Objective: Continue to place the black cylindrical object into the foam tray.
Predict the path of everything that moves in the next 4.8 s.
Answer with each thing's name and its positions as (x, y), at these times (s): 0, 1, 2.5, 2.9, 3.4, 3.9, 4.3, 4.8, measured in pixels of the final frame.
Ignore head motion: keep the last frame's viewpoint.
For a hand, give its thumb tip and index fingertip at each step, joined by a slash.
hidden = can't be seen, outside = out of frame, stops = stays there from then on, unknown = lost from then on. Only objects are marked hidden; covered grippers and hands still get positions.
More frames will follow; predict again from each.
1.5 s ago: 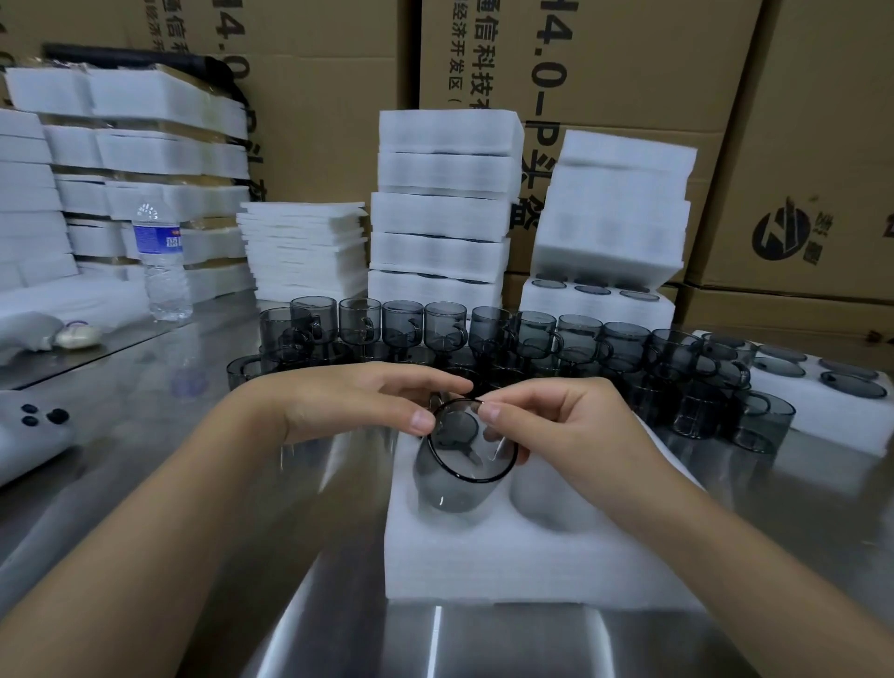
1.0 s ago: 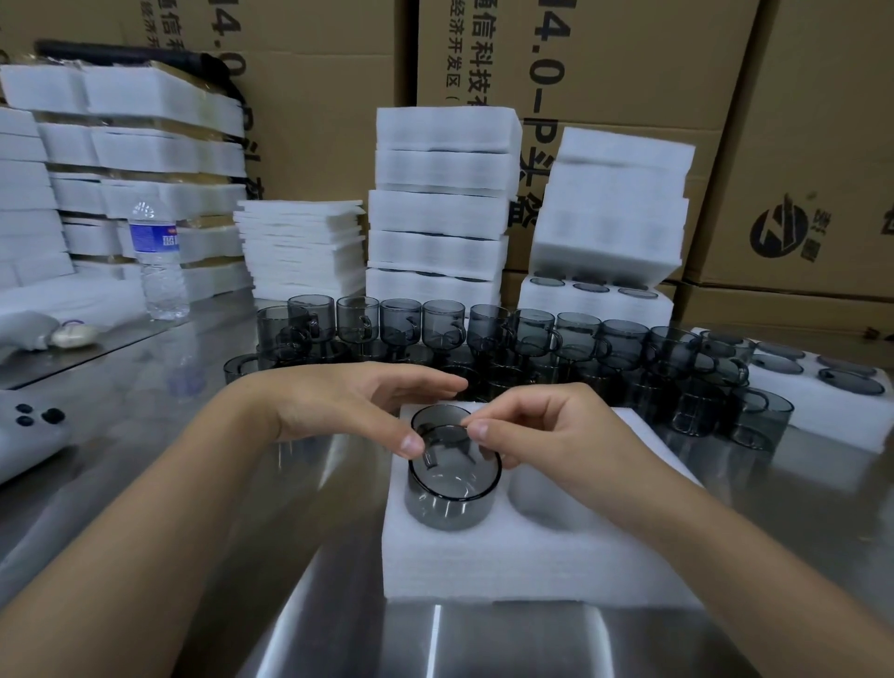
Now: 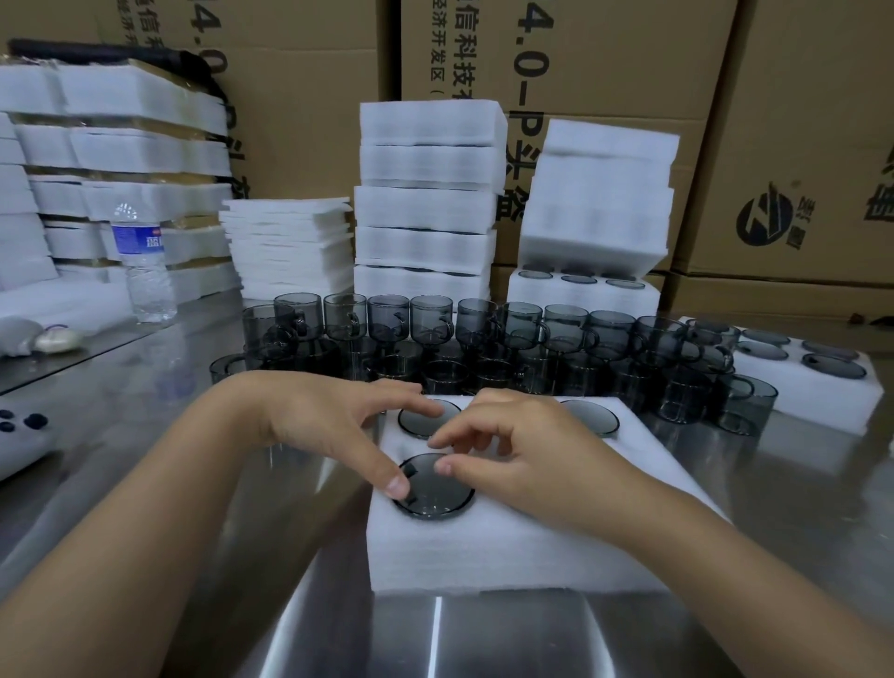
smoky black glass cup: (397, 372) (397, 372) (403, 375) (421, 343) (485, 362) (499, 369) (516, 382) (513, 368)
left hand: (406, 501)/(457, 414) (420, 381)/(432, 393) (408, 397)/(409, 391) (420, 351)/(423, 344) (499, 404)/(504, 388) (506, 429)/(491, 315) (517, 427)/(527, 357) (515, 418)/(502, 340)
right hand: (428, 464)/(420, 452) (431, 456)/(417, 454) (433, 452)/(419, 453) (445, 422)/(435, 421) (491, 350)/(509, 360) (510, 335)/(503, 356) (513, 334)/(500, 354) (543, 311)/(487, 331)

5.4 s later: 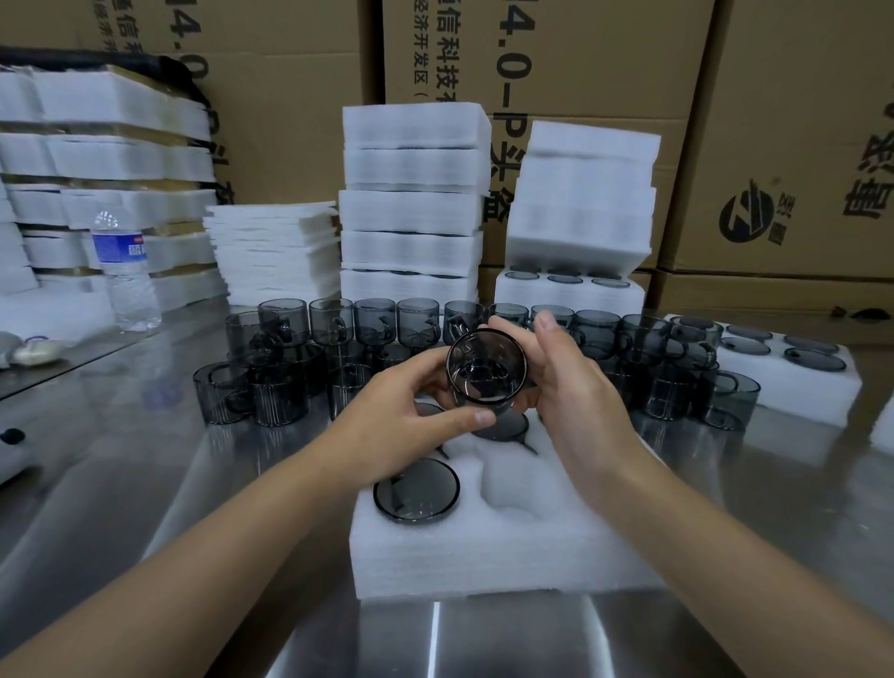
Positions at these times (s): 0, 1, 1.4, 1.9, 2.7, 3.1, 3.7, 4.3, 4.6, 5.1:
smoky black glass cup: (487, 368) (526, 442) (526, 462) (520, 471) (522, 486) stops
smoky black glass cup: (351, 386) (351, 386) (351, 386) (351, 386) (351, 386) (351, 386) (351, 386) (354, 392) (359, 368) (434, 342)
left hand: (493, 414)/(492, 365) (460, 368)/(494, 367) (477, 378)/(497, 379) (492, 414)/(501, 388) (493, 468)/(494, 393) (490, 481)/(493, 393) (364, 395)/(359, 357) (382, 415)/(360, 409) (390, 384)/(351, 381) (461, 376)/(435, 350)
right hand: (536, 316)/(476, 321) (513, 410)/(464, 376) (501, 449)/(466, 424) (503, 481)/(460, 443) (490, 455)/(465, 396) (480, 477)/(469, 393) (487, 475)/(465, 421) (487, 476)/(469, 428) (487, 475)/(469, 429) (487, 465)/(468, 412)

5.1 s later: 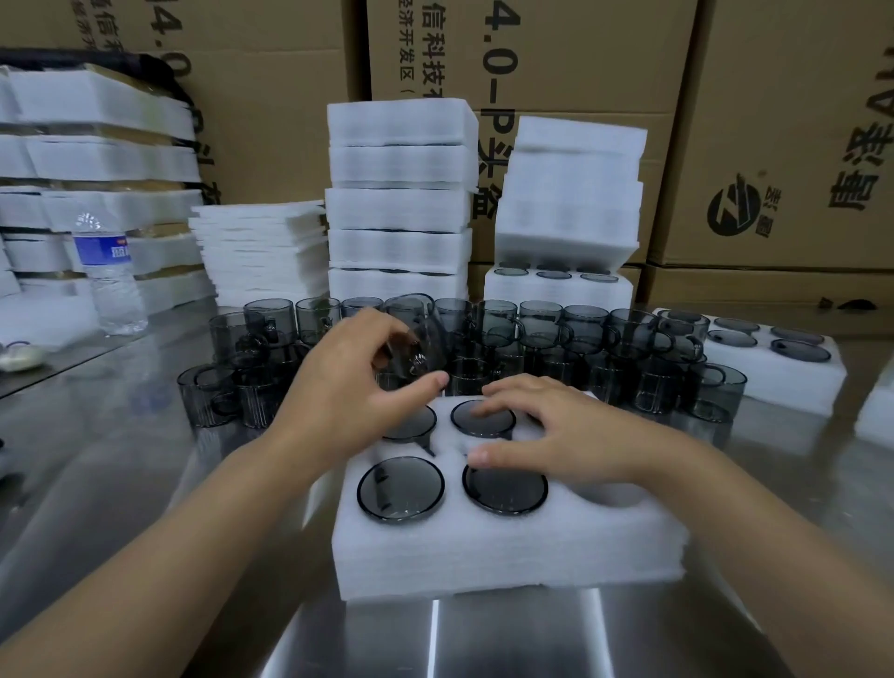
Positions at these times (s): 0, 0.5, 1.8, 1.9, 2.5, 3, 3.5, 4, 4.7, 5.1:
smoky black glass cup: (412, 340) (486, 404) (498, 371) (498, 370) (500, 378) (499, 399) (525, 417) (611, 450) (606, 459) (603, 475)
left hand: (446, 374)/(420, 348) (495, 457)/(500, 390) (434, 376)/(418, 377) (437, 375)/(423, 378) (442, 362)/(446, 346) (454, 368)/(457, 363) (465, 369)/(472, 360) (472, 393)/(475, 410) stops
right hand: (471, 463)/(455, 409) (502, 353)/(474, 361) (485, 423)/(479, 329) (486, 420)/(479, 333) (499, 395)/(481, 359) (490, 420)/(477, 363) (540, 414)/(494, 362) (632, 460)/(561, 421) (558, 380)/(523, 363) (503, 382)/(474, 364)

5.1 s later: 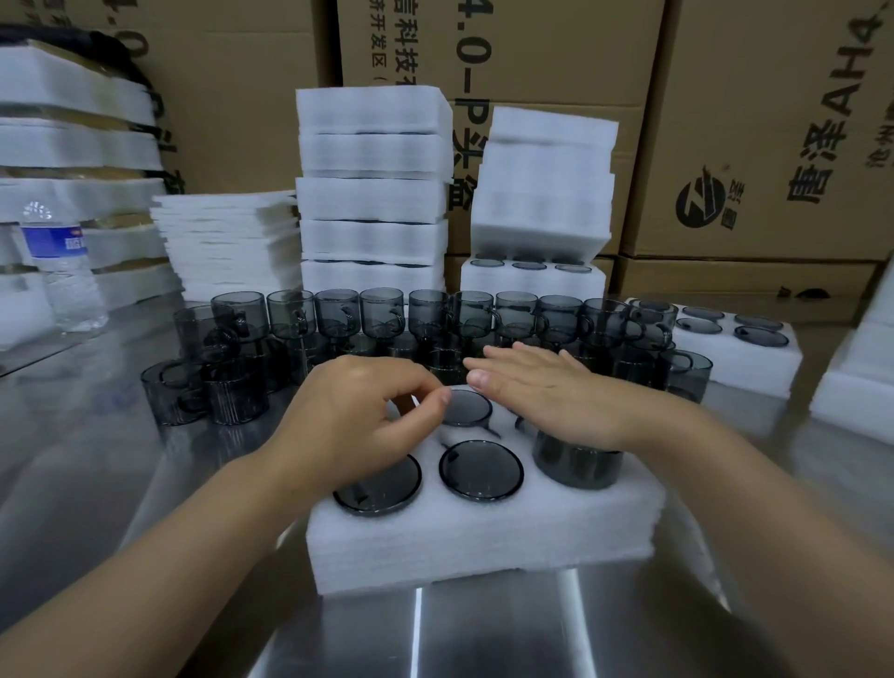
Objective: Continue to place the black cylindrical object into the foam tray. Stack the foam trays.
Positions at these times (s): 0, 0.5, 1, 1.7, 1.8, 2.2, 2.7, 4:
smoky black glass cup: (379, 486) (379, 486) (379, 486) (410, 441) (468, 368) (662, 195) (660, 230) hidden
smoky black glass cup: (481, 471) (481, 471) (481, 471) (511, 433) (568, 351) (721, 176) (706, 232) (765, 221)
smoky black glass cup: (577, 459) (576, 476) (580, 482) (610, 406) (680, 318) (734, 261) (764, 230) (802, 260)
white foam tray: (481, 510) (481, 510) (481, 510) (514, 469) (572, 387) (736, 192) (707, 247) (716, 301)
left hand: (449, 385)/(453, 400) (451, 386)/(454, 405) (453, 394)/(457, 411) (423, 516)/(427, 433) (480, 442)/(478, 368) (641, 233)/(622, 234) (639, 243)/(638, 246) (487, 307)/(518, 302)
right hand: (478, 370)/(450, 354) (452, 415)/(449, 375) (457, 417)/(451, 377) (634, 505)/(563, 433) (740, 425)/(650, 355) (794, 197)/(762, 168) (753, 259)/(730, 231) outside

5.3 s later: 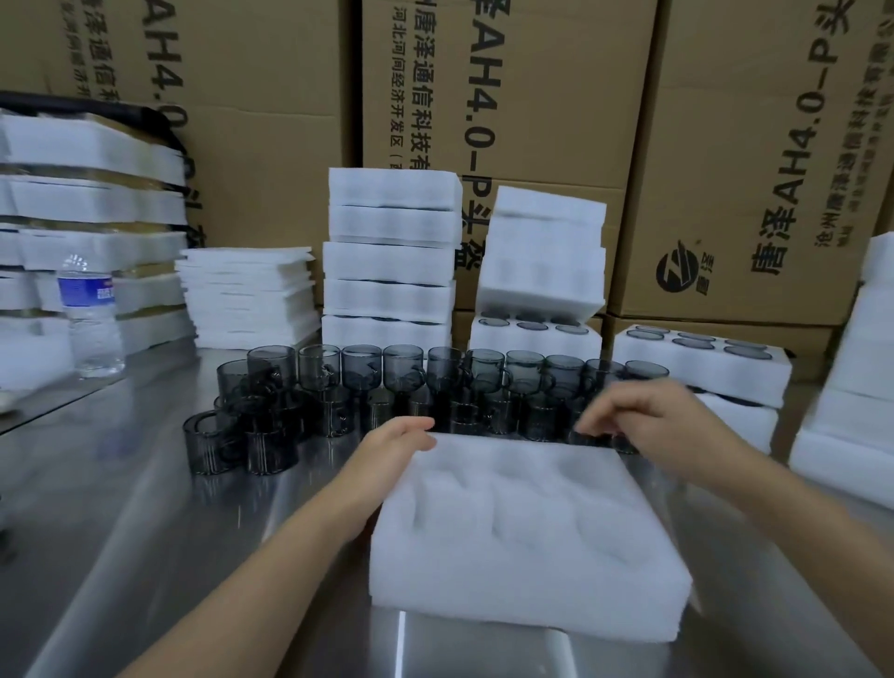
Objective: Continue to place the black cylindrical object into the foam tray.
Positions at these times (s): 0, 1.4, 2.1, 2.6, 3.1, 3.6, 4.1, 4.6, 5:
white foam tray: (524, 534) (521, 553) stops
smoky black glass cup: hidden (429, 386) (445, 388) (450, 404) (447, 418) (454, 414) (449, 427) (447, 454) (444, 457)
left hand: (439, 440)/(446, 420) (417, 398)/(428, 409) (424, 388)/(420, 369) (425, 390)/(427, 377) (427, 388)/(436, 385) (433, 399)/(439, 386) (439, 381)/(447, 401) (433, 408)/(429, 440) (428, 407)/(431, 442)
right hand: (614, 415)/(576, 432) (425, 407)/(422, 410) (458, 414)/(445, 346) (453, 441)/(459, 385) (459, 407)/(467, 402) (468, 393)/(470, 399) (460, 399)/(462, 410) (456, 421)/(459, 440) (454, 423)/(456, 443)

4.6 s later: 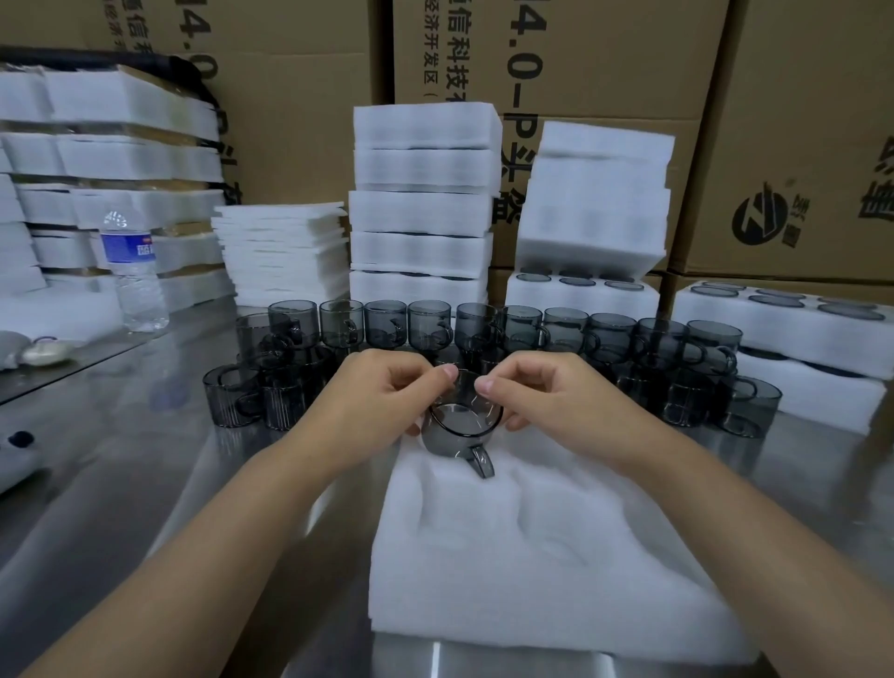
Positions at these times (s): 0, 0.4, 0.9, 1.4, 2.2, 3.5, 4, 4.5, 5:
smoky black glass cup: (462, 417) (458, 421) (454, 432) (455, 438) stops
smoky black glass cup: (258, 337) (258, 337) (258, 337) (258, 337) (266, 343) (487, 351) (485, 354) (490, 369) (491, 380)
left hand: (451, 365)/(446, 402) (446, 365)/(448, 404) (446, 400)/(455, 407) (462, 420)/(463, 424) (293, 364)/(264, 315) (467, 421)/(486, 338) (491, 422)/(476, 309) (474, 408)/(471, 334) (486, 426)/(478, 338)
right hand: (474, 380)/(479, 402) (472, 382)/(475, 406) (463, 402)/(466, 423) (461, 422)/(444, 420) (465, 419)/(452, 425) (492, 350)/(488, 348) (498, 345)/(486, 337) (508, 334)/(489, 342) (508, 334)/(485, 349)

